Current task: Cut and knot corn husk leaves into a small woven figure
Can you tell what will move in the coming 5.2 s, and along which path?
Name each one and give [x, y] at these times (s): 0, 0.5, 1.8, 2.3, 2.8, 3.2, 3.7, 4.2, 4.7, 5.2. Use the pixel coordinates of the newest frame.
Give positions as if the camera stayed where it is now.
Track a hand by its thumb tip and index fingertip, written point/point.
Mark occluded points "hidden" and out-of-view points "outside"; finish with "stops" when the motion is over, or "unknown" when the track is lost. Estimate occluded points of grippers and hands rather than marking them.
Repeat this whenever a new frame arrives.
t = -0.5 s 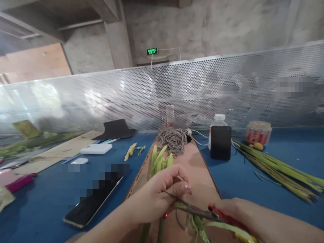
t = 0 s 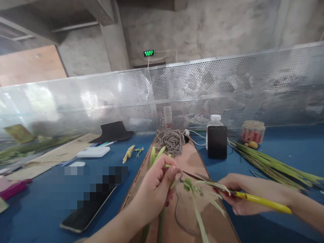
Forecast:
scissors with red and yellow handles: [229, 192] [233, 175] hidden [219, 186] [220, 184] [220, 183] [221, 179] [220, 178] [218, 183] [218, 183]
small knotted corn husk figure: [190, 186] [194, 200] [207, 200] [205, 199] [205, 197] [205, 198] [207, 191] [205, 191] stops
left hand: [176, 165]/[174, 173] [180, 182]/[182, 185] [193, 197]/[198, 181] [195, 191]/[196, 197] [195, 182]/[197, 203] [196, 176]/[202, 205] [197, 184]/[197, 192] [198, 190]/[197, 190] [198, 188]/[199, 197] [200, 191]/[202, 197]
right hand: [233, 212]/[238, 208] [228, 183]/[232, 186] unknown

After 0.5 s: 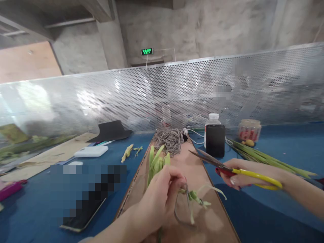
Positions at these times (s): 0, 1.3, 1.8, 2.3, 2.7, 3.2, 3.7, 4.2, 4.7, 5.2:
scissors with red and yellow handles: [230, 171] hidden [217, 183] [217, 180] [218, 179] [219, 175] [217, 175] stops
small knotted corn husk figure: [193, 196] [205, 196] [203, 195] [203, 194] [203, 194] [205, 188] [203, 187] [202, 189] stops
left hand: [179, 179]/[181, 182] [192, 193]/[197, 178] [194, 187]/[194, 194] [194, 179]/[196, 200] [194, 173]/[201, 201] [196, 181]/[196, 188] [196, 187]/[196, 186] [196, 185]/[198, 193] [198, 188]/[200, 193] [191, 186]/[193, 193]

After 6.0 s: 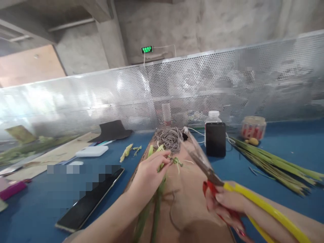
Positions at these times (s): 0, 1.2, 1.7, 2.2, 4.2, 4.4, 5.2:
scissors with red and yellow handles: [222, 186] [217, 198] [217, 197] hidden hidden hidden [219, 201]
small knotted corn husk figure: [175, 161] [172, 157] [174, 159] [178, 162] [193, 173] stops
left hand: [167, 163]/[171, 167] [164, 163]/[169, 166] [166, 164]/[169, 171] [169, 166]/[169, 176] [185, 181]/[186, 185] [185, 181]/[186, 184] [185, 179]/[186, 182]
right hand: [206, 189]/[207, 205] [209, 201]/[221, 220] [212, 198]/[215, 212] unknown

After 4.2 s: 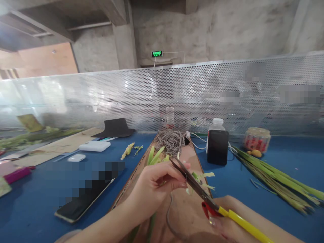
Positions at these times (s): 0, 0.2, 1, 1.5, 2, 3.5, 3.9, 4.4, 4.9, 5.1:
scissors with red and yellow handles: hidden hidden [217, 209] [217, 198] [224, 189] [216, 179] [214, 180] [214, 179] [221, 176] [219, 187]
small knotted corn husk figure: [195, 176] [195, 176] [196, 177] [186, 175] [187, 187] [201, 191] [200, 191] [200, 192] [192, 181] [179, 167]
left hand: [186, 184]/[187, 187] [186, 183]/[187, 187] [186, 182]/[187, 184] [181, 173]/[182, 175] [183, 179]/[191, 165] [193, 187]/[198, 190] [191, 188]/[195, 191] [191, 189]/[191, 194] [185, 179]/[185, 182] [174, 166]/[176, 169]

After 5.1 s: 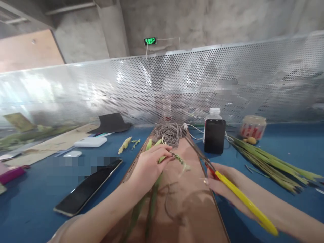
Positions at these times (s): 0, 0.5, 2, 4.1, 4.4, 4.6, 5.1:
scissors with red and yellow handles: [216, 174] [212, 186] [213, 186] hidden [213, 189] stops
small knotted corn husk figure: [176, 157] [173, 150] [182, 157] [195, 163] stops
left hand: [171, 157]/[173, 160] [165, 151]/[168, 154] [171, 159]/[176, 161] [182, 167]/[178, 165] stops
right hand: [202, 182]/[214, 186] [201, 189]/[214, 214] [197, 191]/[203, 205] unknown

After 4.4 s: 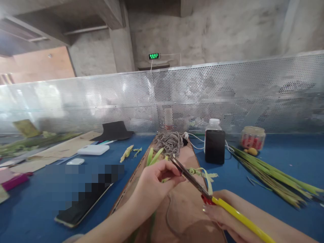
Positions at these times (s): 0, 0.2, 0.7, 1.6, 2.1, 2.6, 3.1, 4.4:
scissors with red and yellow handles: [213, 200] [212, 200] [213, 200] [213, 201] [213, 201] [212, 200] [223, 180] [225, 169]
small knotted corn husk figure: [195, 172] [195, 172] [195, 172] [195, 172] [195, 173] [196, 177] [192, 168] [197, 179]
left hand: [184, 178]/[178, 176] [185, 179]/[179, 177] [184, 177]/[178, 176] [184, 180]/[180, 179] [183, 180]/[180, 179] [182, 179]/[179, 179] [186, 168]/[184, 168] [193, 180]/[192, 185]

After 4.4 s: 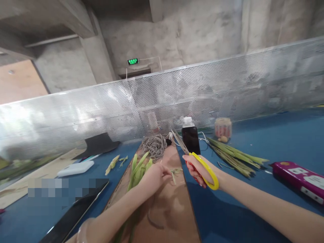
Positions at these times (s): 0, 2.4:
scissors with red and yellow handles: [191, 159] [200, 154]
right hand: [184, 157]/[192, 169] [193, 150]/[190, 158]

